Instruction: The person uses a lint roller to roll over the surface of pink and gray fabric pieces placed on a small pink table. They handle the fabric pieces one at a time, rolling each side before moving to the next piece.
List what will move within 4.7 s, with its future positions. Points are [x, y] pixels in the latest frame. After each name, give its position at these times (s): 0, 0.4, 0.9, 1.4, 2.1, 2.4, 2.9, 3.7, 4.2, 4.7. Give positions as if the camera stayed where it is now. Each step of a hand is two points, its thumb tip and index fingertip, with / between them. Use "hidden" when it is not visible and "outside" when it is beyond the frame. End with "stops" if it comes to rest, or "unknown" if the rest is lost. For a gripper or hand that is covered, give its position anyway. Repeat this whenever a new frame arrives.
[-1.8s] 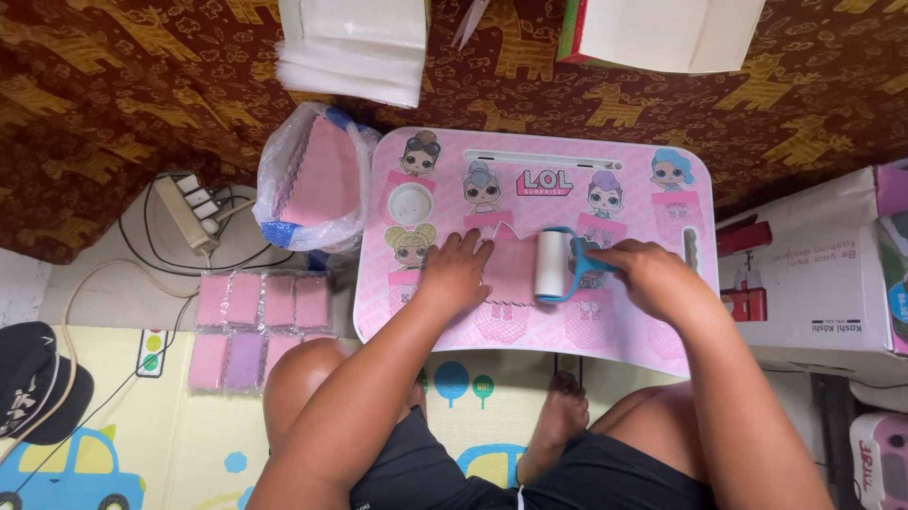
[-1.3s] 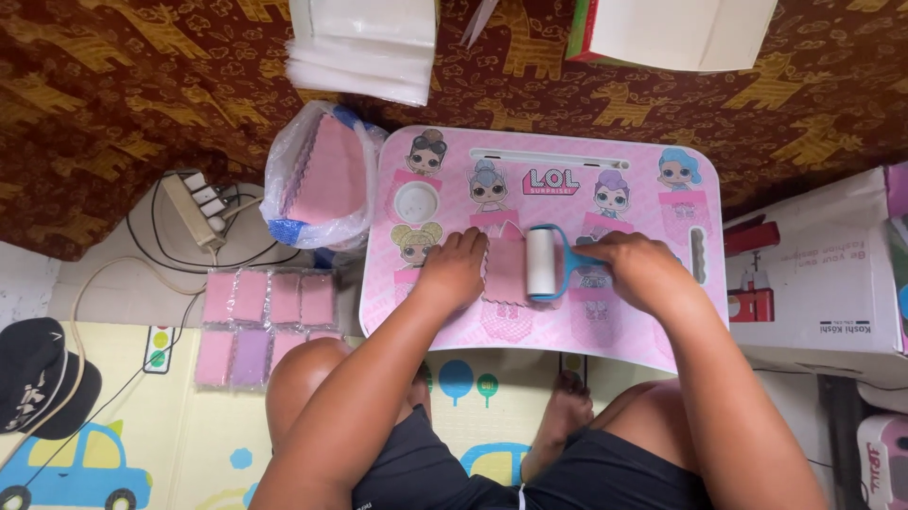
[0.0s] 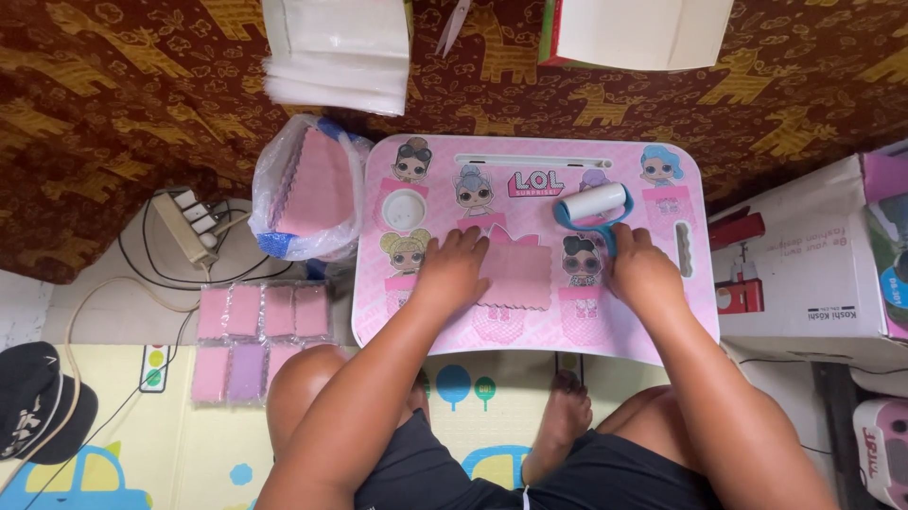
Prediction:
blue and white lint roller: [600, 220] [603, 222] [603, 222] [603, 222] [603, 222] [603, 222] [600, 221] [573, 270] [606, 234] [609, 238]
pink fabric piece with zigzag edges: [515, 275] [515, 277] [512, 285] [513, 289] [524, 241] [510, 269] stops
left hand: [484, 282]/[484, 242] [490, 291]/[500, 254] [487, 301]/[501, 254] [505, 301]/[509, 247] [493, 276]/[503, 266] [482, 299]/[483, 275] [485, 304]/[488, 260] [474, 299]/[475, 255] [479, 311]/[485, 294] [482, 292]/[483, 293]
right hand: [614, 265]/[618, 237] [539, 280]/[540, 242] [540, 272]/[542, 242] [537, 268]/[526, 235] [543, 281]/[543, 274] [587, 263]/[604, 238] [609, 264]/[620, 238] [615, 279]/[594, 261] [611, 275]/[634, 229] [525, 325]/[533, 301]

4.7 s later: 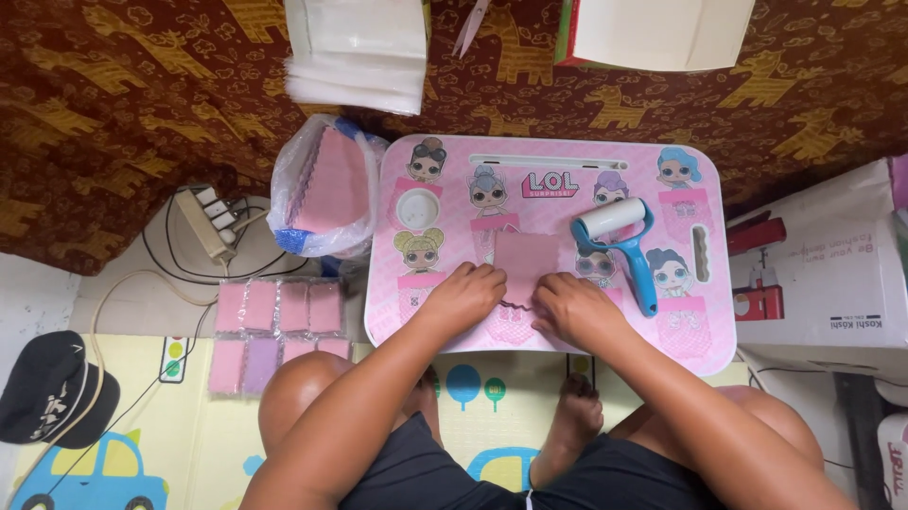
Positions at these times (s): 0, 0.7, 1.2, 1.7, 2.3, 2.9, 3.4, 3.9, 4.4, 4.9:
blue and white lint roller: [623, 239] [623, 239] [623, 239] [623, 239] [623, 239] [623, 239] [622, 238] [542, 246] [578, 253] [570, 252]
left hand: [494, 293]/[495, 293] [497, 296]/[508, 283] [498, 289]/[507, 281] [506, 268]/[508, 254] [503, 261]/[495, 247] [501, 254]/[505, 242] [479, 254]/[483, 237] [476, 266]/[486, 260] [478, 274]/[501, 265] [474, 270]/[498, 256]
right hand: [537, 326]/[545, 302] [542, 298]/[541, 283] [547, 287]/[534, 272] [555, 266]/[552, 253] [551, 263]/[558, 233] [551, 257]/[563, 233] [612, 255]/[656, 229] [581, 263]/[565, 237] [612, 265]/[597, 244] [605, 263]/[591, 240]

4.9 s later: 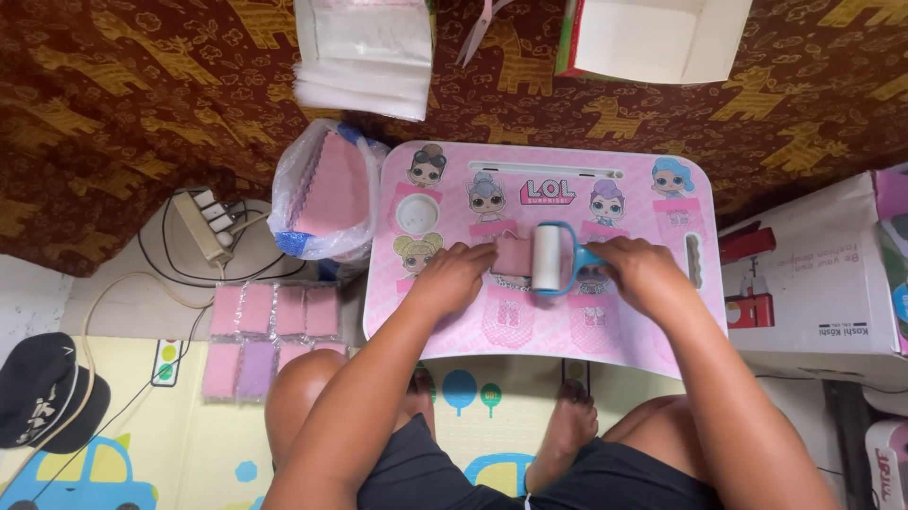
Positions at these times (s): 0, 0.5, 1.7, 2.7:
blue and white lint roller: [567, 258] [524, 255] [518, 253] [598, 249]
left hand: [473, 275]/[497, 262] [465, 265]/[477, 249] [468, 267]/[478, 243] [486, 288]/[493, 249]
right hand: [602, 269]/[588, 247] [562, 265]/[542, 244] [560, 268]/[539, 247] [636, 270]/[627, 243]

